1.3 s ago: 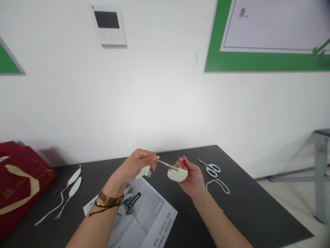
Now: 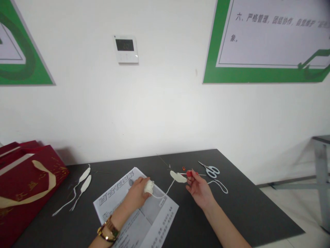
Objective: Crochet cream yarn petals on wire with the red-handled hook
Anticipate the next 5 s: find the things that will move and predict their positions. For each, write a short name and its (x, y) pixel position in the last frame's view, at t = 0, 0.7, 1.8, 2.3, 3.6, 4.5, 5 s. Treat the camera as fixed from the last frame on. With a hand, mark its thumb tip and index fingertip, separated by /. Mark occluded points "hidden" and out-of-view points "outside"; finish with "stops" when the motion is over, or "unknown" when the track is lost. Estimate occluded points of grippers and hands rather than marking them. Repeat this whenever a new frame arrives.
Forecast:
cream yarn bundle: (149, 187) (146, 193) (151, 186) (153, 189) (154, 187) (156, 191) (154, 189)
cream crochet petal on wire: (178, 177) (173, 199) (171, 190) hidden hidden hidden hidden
red-handled crochet hook: (189, 174) (180, 185) (179, 173) stops
left hand: (149, 193)/(153, 179) (144, 190)/(152, 178) (155, 177)/(156, 174) (157, 181)/(157, 181) (155, 184)/(156, 182) (153, 188)/(157, 185) (152, 186)/(155, 181)
right hand: (191, 171)/(190, 172) (182, 180)/(186, 176) (168, 173)/(169, 181) (162, 186)/(159, 185) (161, 185)/(160, 182) (163, 179)/(164, 184) (158, 194)/(160, 187)

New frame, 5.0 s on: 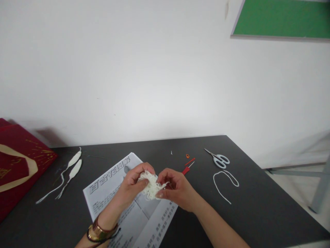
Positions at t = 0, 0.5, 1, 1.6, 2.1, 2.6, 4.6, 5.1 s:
cream yarn bundle: (152, 185) (147, 179) (151, 181) (148, 187) (144, 183) (136, 175) (24, 153) (52, 168)
left hand: (149, 180)/(153, 175) (143, 171)/(146, 165) (152, 177)/(153, 173) (152, 177)/(152, 181) (148, 170)/(146, 175) (137, 164)/(136, 164) (45, 125)/(45, 132) unknown
right hand: (156, 196)/(160, 183) (165, 187)/(175, 187) (159, 179)/(160, 177) (156, 190)/(157, 184) (162, 191)/(167, 187) (157, 188)/(164, 188) (146, 196)/(144, 172) (176, 164)/(178, 172)

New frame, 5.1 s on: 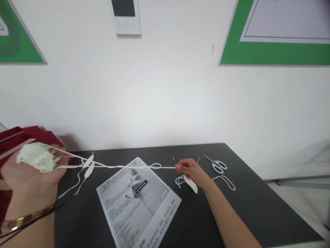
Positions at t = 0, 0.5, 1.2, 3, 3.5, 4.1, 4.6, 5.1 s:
cream yarn bundle: (83, 164) (83, 172) (140, 163) hidden hidden (98, 151) (153, 175) (106, 138)
cream crochet petal on wire: (191, 184) (191, 184) (191, 184) (191, 184) (191, 184) (191, 184) (191, 184) (197, 176)
right hand: (177, 165)/(179, 173) (198, 152)/(197, 160) (153, 189)/(152, 171) (209, 144)/(208, 149) (223, 139)/(226, 141) (238, 126)/(238, 125) (164, 145)/(161, 145) (186, 150)/(183, 155)

